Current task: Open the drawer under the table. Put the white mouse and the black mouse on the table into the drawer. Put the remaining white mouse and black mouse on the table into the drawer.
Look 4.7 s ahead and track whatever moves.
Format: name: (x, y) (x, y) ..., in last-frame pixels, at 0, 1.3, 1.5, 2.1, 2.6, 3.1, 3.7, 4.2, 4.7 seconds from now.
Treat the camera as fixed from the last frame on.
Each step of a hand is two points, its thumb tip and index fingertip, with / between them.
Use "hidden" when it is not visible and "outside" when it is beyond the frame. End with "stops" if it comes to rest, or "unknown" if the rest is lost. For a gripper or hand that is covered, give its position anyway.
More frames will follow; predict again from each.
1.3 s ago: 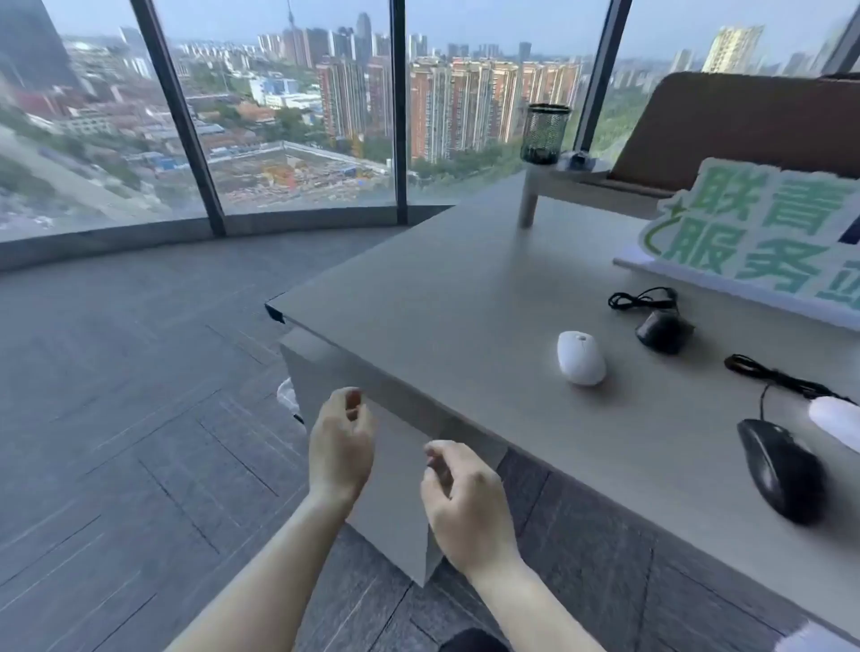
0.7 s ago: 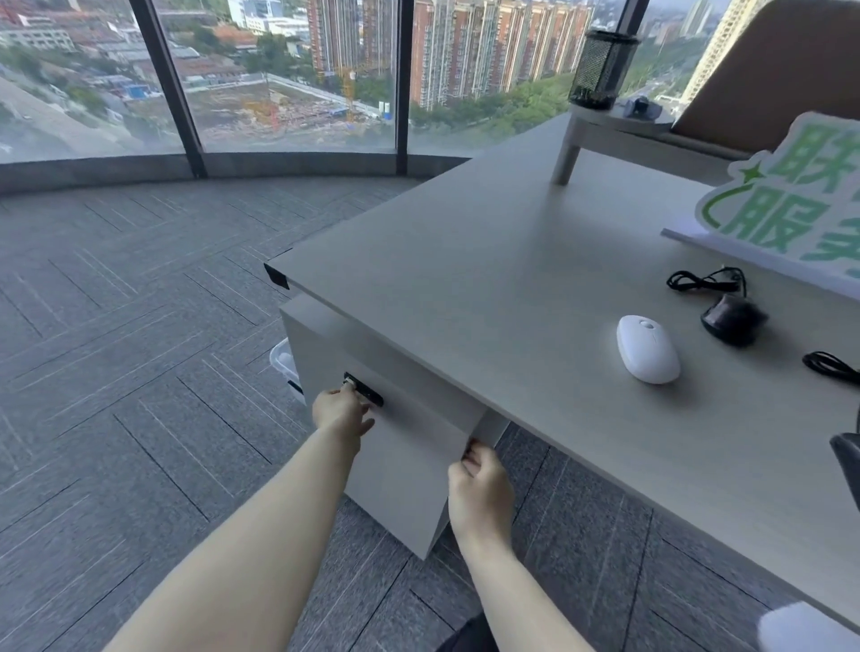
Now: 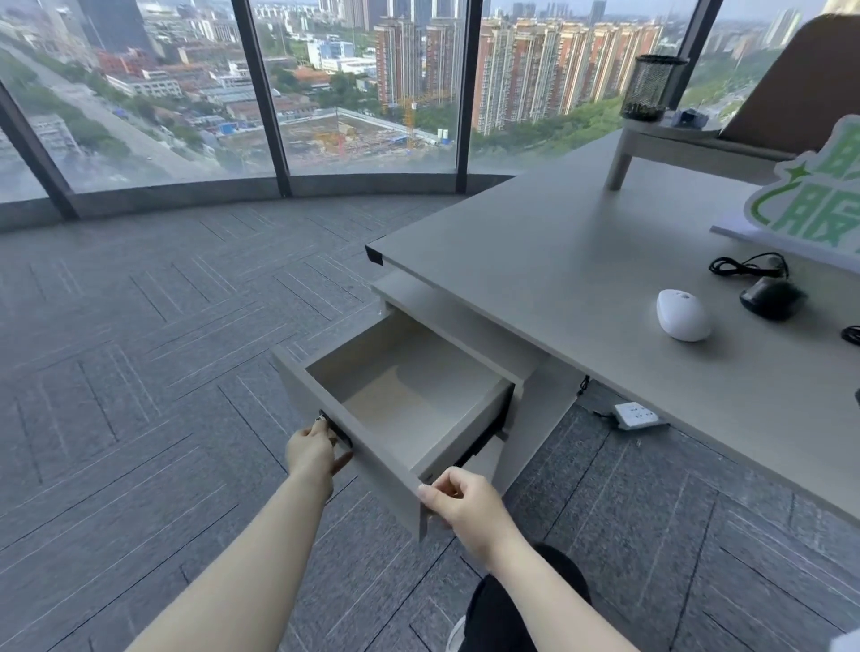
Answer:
grey desk drawer: (392, 410) (365, 401) stops
white wireless mouse: (684, 315) (684, 315) (689, 306) (534, 248) (332, 325) (356, 412) (362, 414) stops
black wired mouse: (773, 297) (776, 289) (769, 288) (692, 222) (492, 253) (417, 390) (429, 411) stops
left hand: (324, 425)/(331, 427) (705, 300)/(670, 268) (712, 315)/(683, 279) (556, 260)/(532, 224) (354, 330)/(327, 308) (367, 416)/(346, 402) (395, 341)/(390, 334) (855, 392)/(821, 356) outside
right hand: (415, 487)/(431, 509) (773, 301)/(781, 267) (751, 290)/(772, 262) (681, 232)/(692, 198) (479, 261)/(482, 224) (418, 402)/(409, 380) (450, 346)/(441, 328) outside outside

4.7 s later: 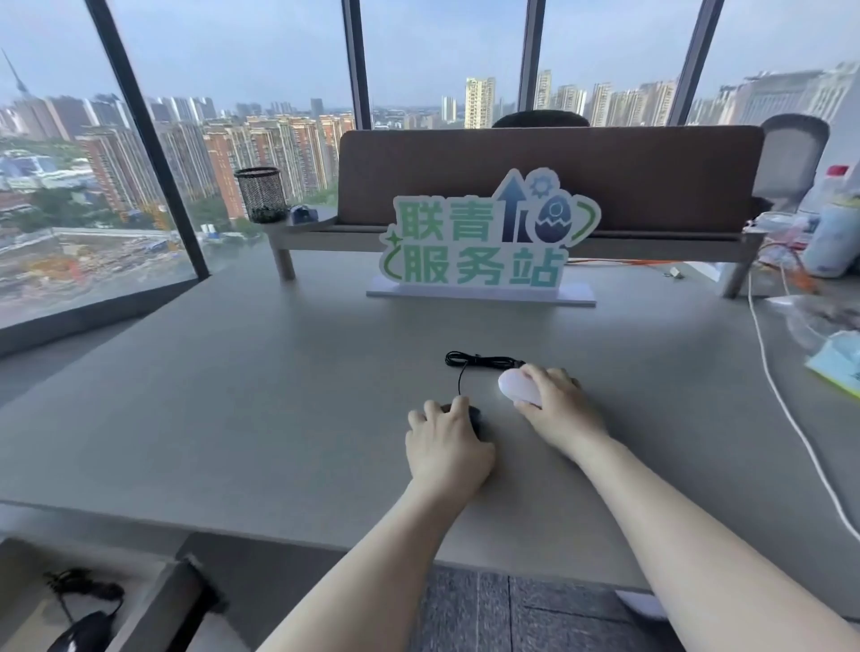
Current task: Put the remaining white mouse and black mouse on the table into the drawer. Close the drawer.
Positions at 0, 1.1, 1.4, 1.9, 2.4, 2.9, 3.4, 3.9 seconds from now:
grey desk drawer: (74, 605) (74, 605) (74, 605) (74, 605) outside outside (67, 626) (133, 569)
black wired mouse: (462, 422) outside outside outside outside outside outside hidden
flat white wireless mouse: (524, 387) outside outside outside outside outside outside hidden
left hand: (481, 441)/(466, 413) outside outside outside outside outside outside (73, 602)/(58, 566)
right hand: (520, 401)/(525, 376) outside outside outside outside outside outside (152, 586)/(220, 528)

